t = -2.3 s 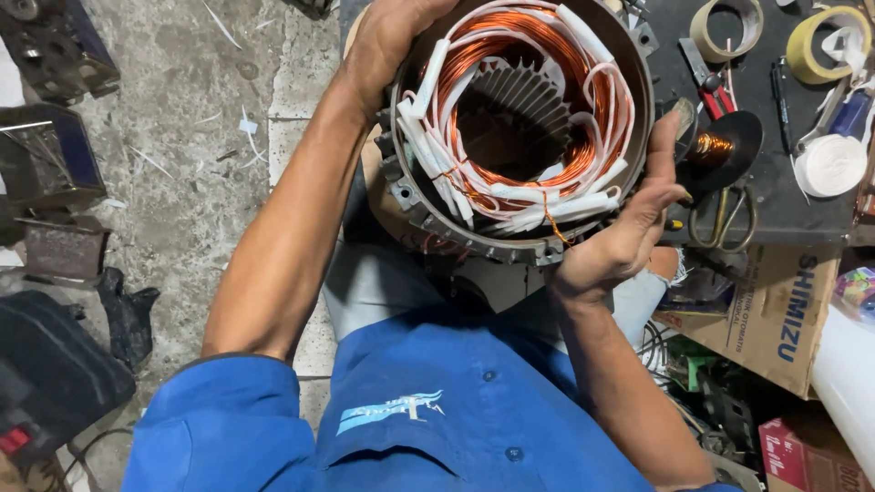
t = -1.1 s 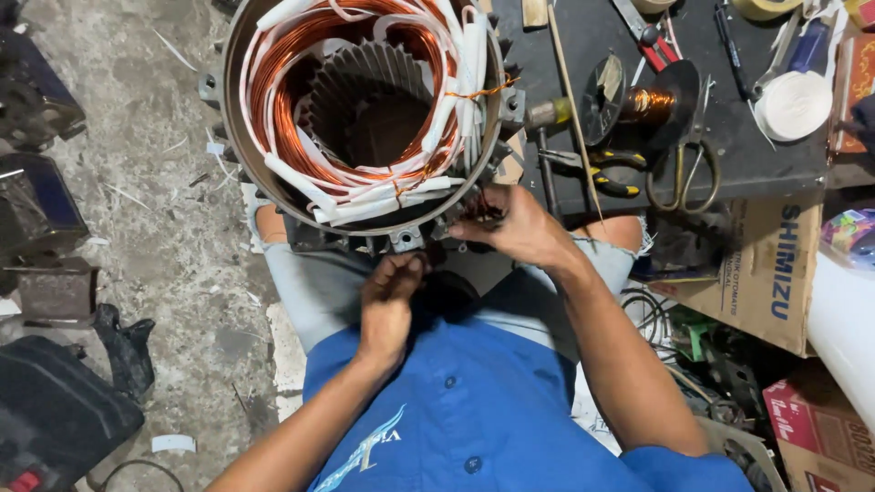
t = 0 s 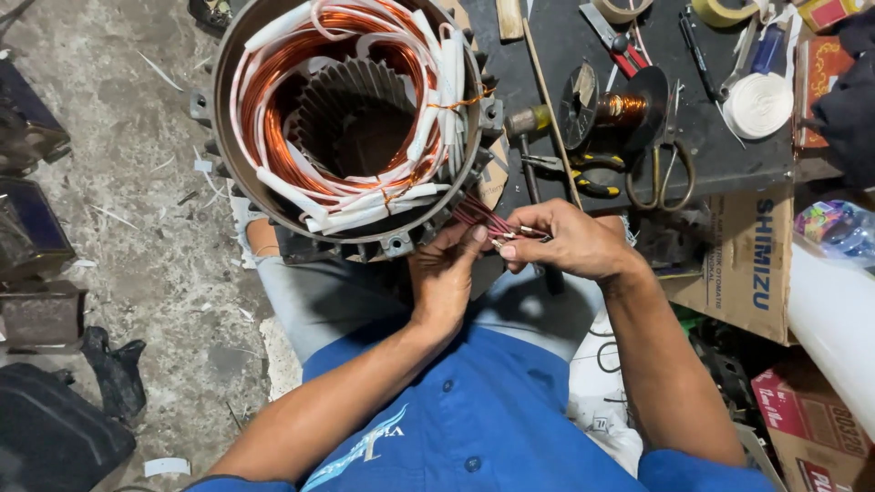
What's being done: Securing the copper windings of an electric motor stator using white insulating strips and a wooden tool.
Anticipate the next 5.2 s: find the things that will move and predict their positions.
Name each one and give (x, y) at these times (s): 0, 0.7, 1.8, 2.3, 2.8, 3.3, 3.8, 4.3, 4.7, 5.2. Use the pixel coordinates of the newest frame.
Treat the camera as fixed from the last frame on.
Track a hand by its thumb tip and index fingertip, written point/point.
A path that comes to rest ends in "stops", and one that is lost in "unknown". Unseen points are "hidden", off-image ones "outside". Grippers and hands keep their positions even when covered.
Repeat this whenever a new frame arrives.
left hand: (487, 225)/(487, 227) (480, 217)/(491, 227) (458, 201)/(481, 211) (459, 196)/(491, 211) (457, 203)/(485, 195) (457, 196)/(488, 200) (453, 202)/(480, 196) (451, 193)/(480, 210) (453, 292)/(451, 273) outside
right hand: (500, 252)/(507, 258) (499, 245)/(499, 249) (480, 226)/(490, 249) (476, 225)/(491, 251) (481, 221)/(493, 246) (487, 219)/(489, 242) (484, 222)/(484, 238) (482, 226)/(486, 240) (514, 215)/(513, 201) (483, 144)/(512, 92)

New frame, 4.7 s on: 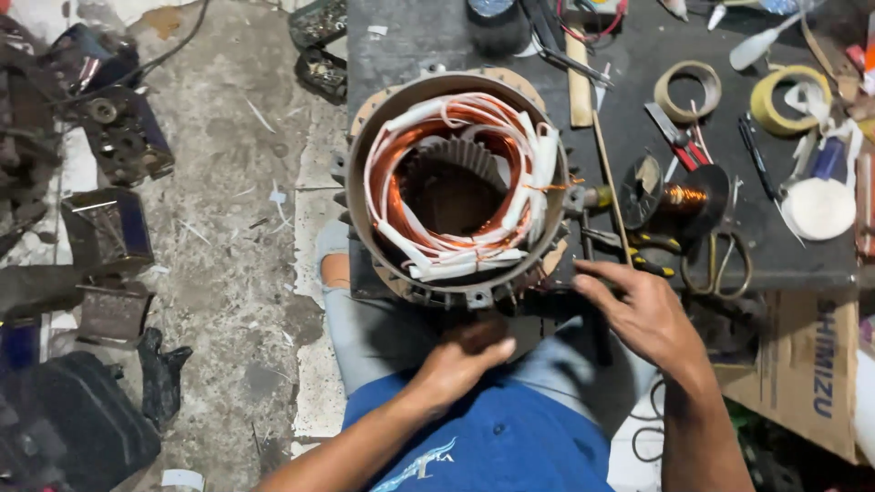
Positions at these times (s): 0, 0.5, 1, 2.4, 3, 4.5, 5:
left hand: (511, 345)/(507, 326) (324, 52)/(394, 40) (393, 92)/(420, 53) (418, 246)/(412, 252) (406, 232)/(438, 226) (431, 245)/(434, 255) (486, 255)/(454, 260)
right hand: (579, 281)/(576, 268) (578, 223)/(597, 179) (581, 187)/(581, 145) (444, 262)/(444, 252) (439, 269)/(443, 250) (481, 258)/(484, 248) (567, 244)/(580, 226)

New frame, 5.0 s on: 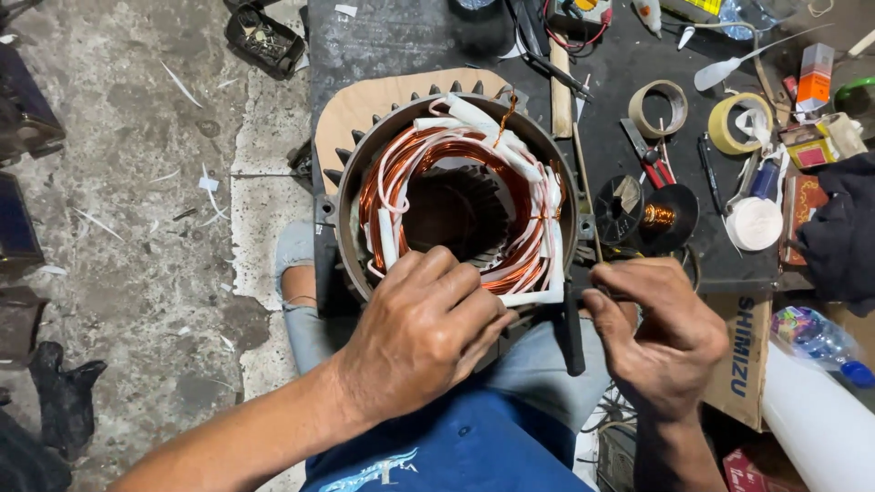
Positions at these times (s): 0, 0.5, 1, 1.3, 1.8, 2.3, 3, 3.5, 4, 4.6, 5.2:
thin wooden stick: (588, 198) (588, 198) (588, 198) (588, 198) (588, 198) (588, 198) (588, 198) (588, 198) (588, 198) (588, 198) (666, 172)
left hand: (515, 311)/(478, 315) (519, 299)/(495, 299) (515, 298)/(488, 301) (503, 305)/(497, 291) (467, 293)/(505, 289) (450, 283)/(474, 284) (461, 310)/(475, 302) (448, 311)/(482, 300) (453, 400)/(480, 293) (488, 363)/(500, 292) (493, 356)/(501, 288)
right hand: (586, 287)/(601, 271) (555, 302)/(551, 286) (552, 289)/(523, 264) (535, 297)/(511, 275) (543, 309)/(508, 290) (544, 310)/(508, 286) (501, 329)/(509, 302) (514, 311)/(506, 302) (506, 347)/(500, 297) (575, 334)/(612, 270) (590, 180)/(598, 168)

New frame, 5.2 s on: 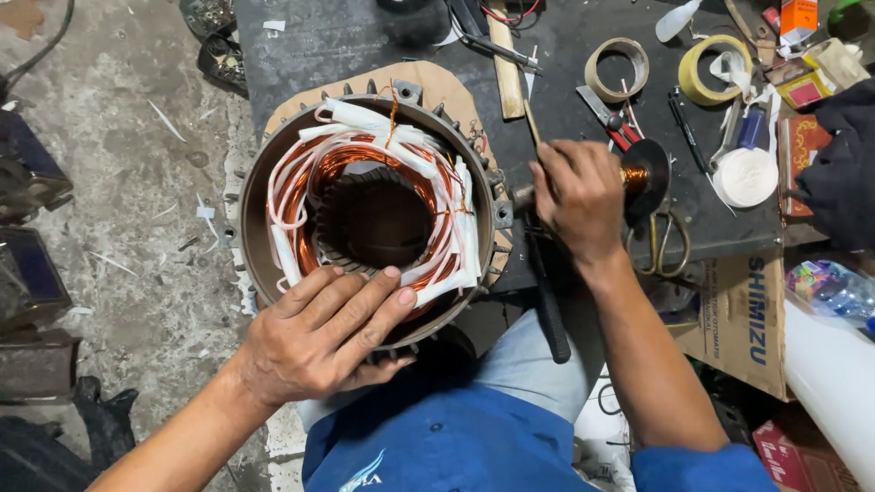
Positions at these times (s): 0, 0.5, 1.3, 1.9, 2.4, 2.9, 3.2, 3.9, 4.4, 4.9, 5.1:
thin wooden stick: (539, 150) (559, 218) stops
left hand: (409, 362)/(407, 292) (401, 363)/(403, 296) (396, 369)/(400, 297) (405, 384)/(406, 292) (244, 288)/(248, 278) (271, 271)/(265, 296) (257, 287)/(267, 281) (387, 396)/(377, 307) (401, 369)/(383, 304) (430, 292)/(411, 251) (436, 288)/(404, 231)
right hand: (534, 161)/(541, 147) (520, 105)/(528, 88) (499, 110)/(522, 84) (412, 309)/(409, 307) (406, 307)/(407, 313) (407, 309)/(382, 302) (412, 313)/(384, 303) (405, 332)/(383, 307) (736, 170)/(769, 150) (731, 151)/(765, 154) (748, 155)/(768, 161)

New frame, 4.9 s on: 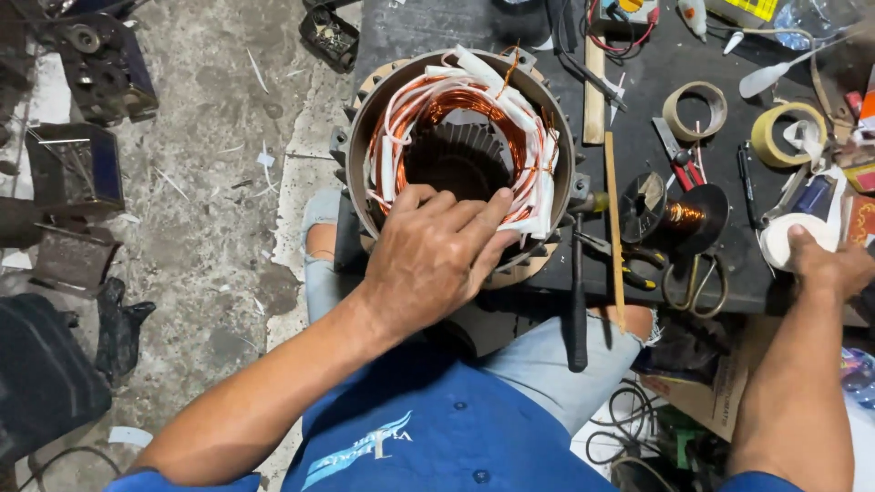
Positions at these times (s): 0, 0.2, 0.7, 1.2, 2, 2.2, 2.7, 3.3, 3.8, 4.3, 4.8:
roll of white cloth tape: (796, 241) (805, 244) (771, 258) (533, 265) (1, 50) outside outside (429, 359) (466, 338) (462, 332) (442, 346)
left hand: (515, 235)/(508, 193) (519, 234)/(515, 169) (546, 249)/(540, 177) (520, 296)/(514, 252) (13, 80)/(50, 39) (11, 81)/(50, 69) (31, 63)/(72, 52) (415, 317)/(447, 292) (510, 336)/(529, 299) (494, 319)/(512, 285) (470, 330)/(491, 298)
right hand: (792, 222)/(826, 233) (810, 227)/(829, 238) (811, 266)/(873, 242) (642, 238)/(642, 223) (636, 252)/(610, 207) (621, 248)/(600, 196) (596, 322)/(537, 304) (536, 310)/(482, 235) (861, 177)/(860, 161) (810, 184)/(822, 184) (853, 237)/(842, 236)

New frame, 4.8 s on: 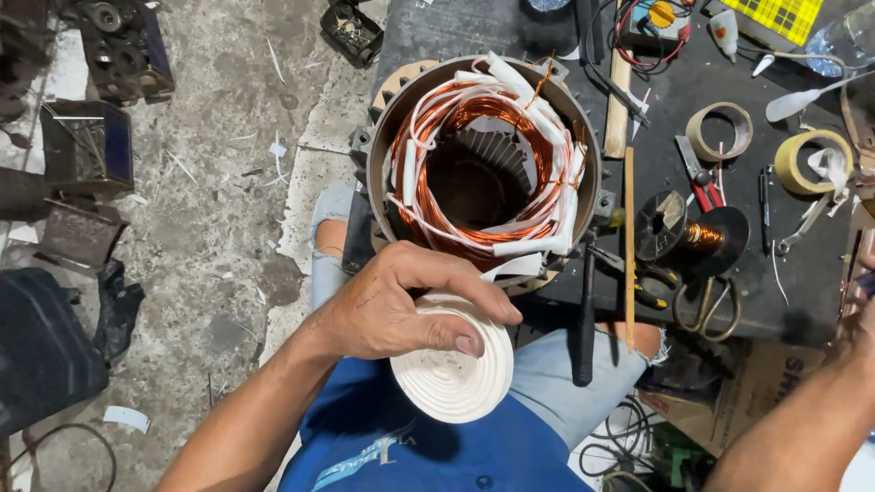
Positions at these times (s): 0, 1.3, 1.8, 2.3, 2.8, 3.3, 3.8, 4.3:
roll of white cloth tape: (451, 358) (400, 418) (391, 418) (385, 417) (370, 412) (368, 407) (374, 407) (375, 412)
blue lighter: hidden (504, 346) (491, 336) (492, 349) (475, 345) (472, 343) (479, 346) (477, 353)
left hand: (482, 345)/(505, 313) (426, 406)/(459, 371) (416, 409)/(451, 375) (410, 410)/(442, 377) (401, 406)/(429, 372) (402, 402)/(429, 367) (407, 405)/(434, 370) (407, 408)/(435, 374)
right hand: (869, 267)/(857, 265) (546, 325)/(494, 326) (481, 347)/(485, 339) (521, 319)/(479, 362) (492, 310)/(458, 357) (485, 307)/(455, 350) (492, 310)/(462, 352) (492, 315)/(461, 355)

